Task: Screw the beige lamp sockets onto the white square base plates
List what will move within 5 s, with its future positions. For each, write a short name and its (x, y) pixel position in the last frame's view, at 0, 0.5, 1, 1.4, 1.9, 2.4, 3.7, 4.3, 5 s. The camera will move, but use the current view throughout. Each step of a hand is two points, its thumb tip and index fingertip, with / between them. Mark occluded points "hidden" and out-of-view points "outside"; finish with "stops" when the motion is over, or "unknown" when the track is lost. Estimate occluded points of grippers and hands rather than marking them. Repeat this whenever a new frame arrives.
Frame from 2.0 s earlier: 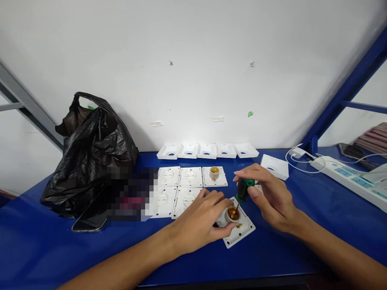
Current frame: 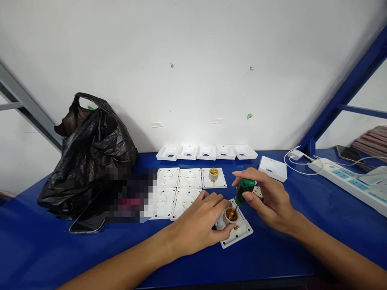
green and black screwdriver: (243, 192) (243, 191) (244, 191) (246, 190) (246, 190) (243, 187) (246, 192) (237, 191) (235, 193)
right hand: (241, 194)/(234, 176) (244, 193)/(235, 176) (241, 193)/(237, 177) (244, 192)/(243, 176) (244, 191)/(242, 176) (242, 188)/(235, 170) (247, 198)/(248, 176) (242, 196)/(230, 172) (231, 205)/(226, 175)

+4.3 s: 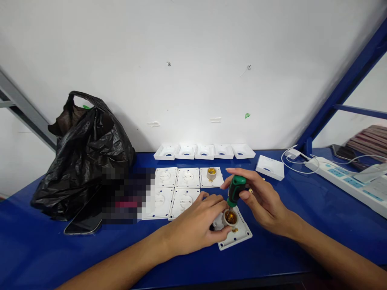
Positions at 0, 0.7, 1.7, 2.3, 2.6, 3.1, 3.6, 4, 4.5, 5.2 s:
green and black screwdriver: (235, 191) (232, 193) (235, 190) (232, 192) (237, 198) (237, 202) (236, 201) (235, 202) (234, 201) (241, 204)
white square base plate: (232, 227) (232, 227) (232, 228) (231, 227) (231, 231) (230, 243) stops
beige lamp socket: (230, 218) (230, 218) (230, 218) (229, 218) (229, 222) (230, 234) stops
left hand: (230, 229)/(231, 218) (229, 228)/(233, 217) (231, 230)/(231, 216) (230, 229)/(232, 218) (231, 235)/(234, 224) (233, 256)/(236, 232) (233, 253)/(238, 235) (235, 255)/(238, 235) (235, 253)/(235, 236) (234, 254)/(232, 236)
right hand: (239, 195)/(227, 172) (229, 204)/(223, 175) (231, 200)/(236, 178) (235, 202)/(230, 180) (241, 207)/(238, 186) (237, 212)/(239, 188) (235, 212)/(237, 186) (237, 213)/(236, 187) (238, 211)/(234, 186) (232, 217)/(244, 188)

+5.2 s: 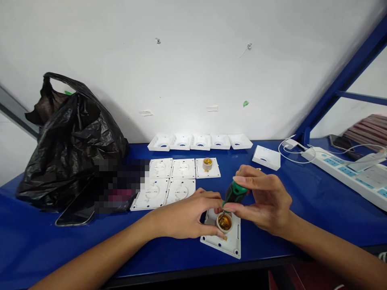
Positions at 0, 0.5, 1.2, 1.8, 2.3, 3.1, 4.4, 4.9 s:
green and black screwdriver: (234, 194) (251, 169) (243, 167) (230, 157) (237, 156) (235, 162) (232, 162) (245, 156)
white square base plate: (224, 232) (220, 213) (212, 193) (213, 196) (211, 194) (215, 193) (187, 194) (181, 192)
beige lamp socket: (224, 222) (219, 205) (211, 187) (213, 190) (210, 187) (215, 188) (188, 189) (182, 187)
white square base plate: (180, 192) (180, 192) (180, 192) (180, 192) (170, 189) hidden (227, 201) (215, 193)
left hand: (227, 241)/(226, 224) (225, 218)/(224, 203) (214, 194)/(215, 179) (215, 195)/(217, 184) (214, 191)/(210, 174) unknown
right hand: (225, 207)/(237, 178) (257, 161)/(268, 146) (241, 162)/(252, 148) (231, 161)/(235, 148) (239, 159)/(246, 146) (233, 162)/(240, 150) (235, 164)/(249, 155) (245, 155)/(256, 143)

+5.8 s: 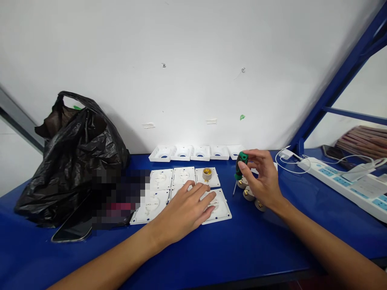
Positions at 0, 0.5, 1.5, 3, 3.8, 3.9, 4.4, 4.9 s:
green and black screwdriver: (240, 168) (235, 168) (260, 150) (250, 161) stops
beige lamp socket: (260, 205) (260, 205) (267, 198) (208, 195) (211, 202) stops
left hand: (215, 206)/(215, 199) (219, 216)/(216, 204) (269, 214)/(272, 212) (217, 201)/(217, 193) (213, 207)/(219, 201) stops
right hand: (239, 164)/(242, 154) (233, 169)/(238, 157) (260, 145)/(271, 137) (247, 159)/(257, 148) stops

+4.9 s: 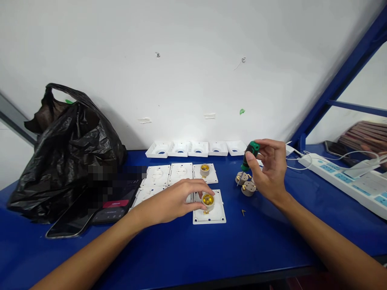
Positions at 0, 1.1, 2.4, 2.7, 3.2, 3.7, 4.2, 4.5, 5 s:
green and black screwdriver: (249, 157) (247, 159) (245, 161) (245, 161) (241, 163) (234, 168) (234, 167) (235, 167) (241, 166)
white square base plate: (209, 207) (216, 212) (217, 210) (217, 210) (218, 211) (216, 209) (218, 210) (219, 213) (219, 214)
beige lamp socket: (208, 201) (214, 204) (216, 203) (216, 203) (216, 206) (213, 203) (215, 205) (217, 208) (217, 210)
left hand: (208, 206)/(215, 199) (212, 213)/(218, 200) (221, 208)/(220, 200) (218, 213)/(220, 199) (216, 215)/(219, 202) (215, 213)/(217, 200) (218, 215)/(219, 204) (221, 218)/(221, 208) (221, 219)/(221, 209)
right hand: (245, 155)/(255, 143) (243, 156)/(251, 145) (242, 158)/(250, 147) (241, 159)/(250, 147) (237, 163)/(245, 150) (229, 169)/(235, 156) (226, 173)/(229, 156) (226, 173)/(228, 154) (231, 168)/(233, 156)

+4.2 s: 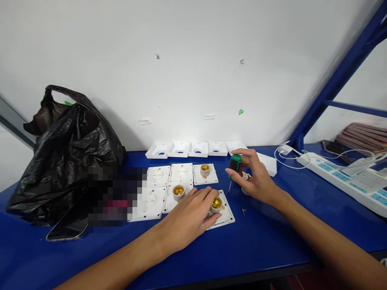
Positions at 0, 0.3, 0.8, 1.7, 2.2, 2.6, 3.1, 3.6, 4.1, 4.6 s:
green and black screwdriver: (234, 167) (235, 167) (241, 166) (242, 169) (244, 167) (245, 164) (246, 160) (235, 171) (234, 171) (232, 173)
small metal screw: (244, 211) (244, 211) (244, 211) (243, 211) (236, 202) (233, 204) (224, 203) (216, 208) (217, 207) hidden
right hand: (227, 172)/(230, 155) (227, 172)/(229, 154) (232, 168)/(233, 156) (231, 169)/(233, 157) (234, 165)/(238, 153) (238, 159)/(243, 149) (242, 154)/(247, 145) (230, 170)/(234, 154) (230, 172)/(231, 156) (228, 174)/(230, 158)

